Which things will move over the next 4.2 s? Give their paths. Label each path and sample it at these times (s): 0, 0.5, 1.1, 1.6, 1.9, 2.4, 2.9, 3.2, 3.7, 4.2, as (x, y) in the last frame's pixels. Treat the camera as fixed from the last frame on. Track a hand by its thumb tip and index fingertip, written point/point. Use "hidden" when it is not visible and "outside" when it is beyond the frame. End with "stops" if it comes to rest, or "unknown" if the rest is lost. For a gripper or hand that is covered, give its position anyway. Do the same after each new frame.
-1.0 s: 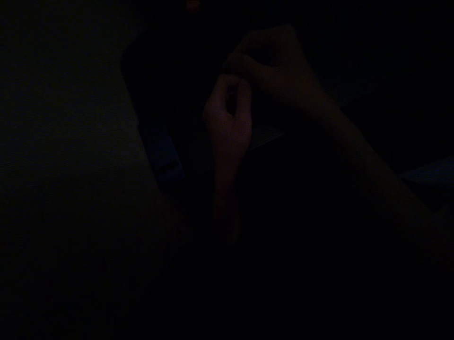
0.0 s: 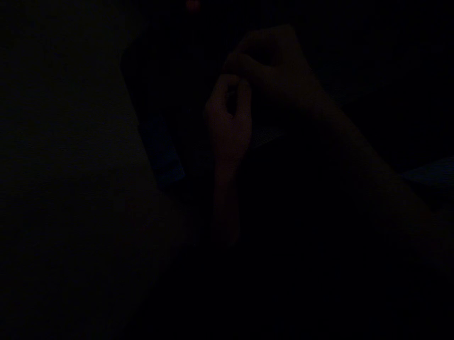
left hand: (250, 72)/(251, 93) (249, 73)/(250, 94) (251, 71)/(250, 94) (254, 67)/(248, 93) (253, 67)/(250, 93) (255, 65)/(251, 92) (254, 64)/(248, 91) (258, 64)/(249, 91) (255, 65)/(249, 92) (245, 81)/(248, 90)

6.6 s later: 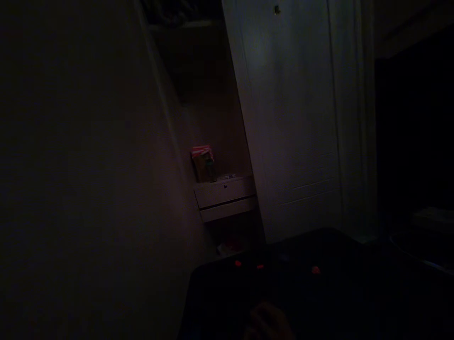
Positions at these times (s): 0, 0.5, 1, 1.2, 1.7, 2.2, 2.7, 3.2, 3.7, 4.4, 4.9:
small orange piece: hidden hidden hidden hidden (253, 316) (248, 320) (250, 324) (249, 324) (248, 323) (247, 323) (248, 315)
right hand: (253, 314)/(254, 318) (253, 313)/(253, 315) (257, 309)/(257, 318) (258, 306)/(255, 311) (253, 315)/(251, 313) (252, 319)/(248, 321) (251, 322)/(250, 327) (250, 325)/(248, 323) (250, 325)/(247, 325) (249, 324)/(250, 328) (252, 315)/(249, 320)

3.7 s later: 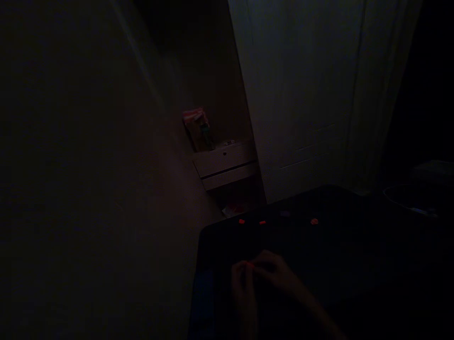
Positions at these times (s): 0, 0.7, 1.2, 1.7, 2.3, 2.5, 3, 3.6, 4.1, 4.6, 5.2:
right hand: (252, 267)/(250, 267) (252, 267)/(252, 269) (254, 260)/(251, 263) (255, 260)/(251, 259) (255, 258)/(251, 259) stops

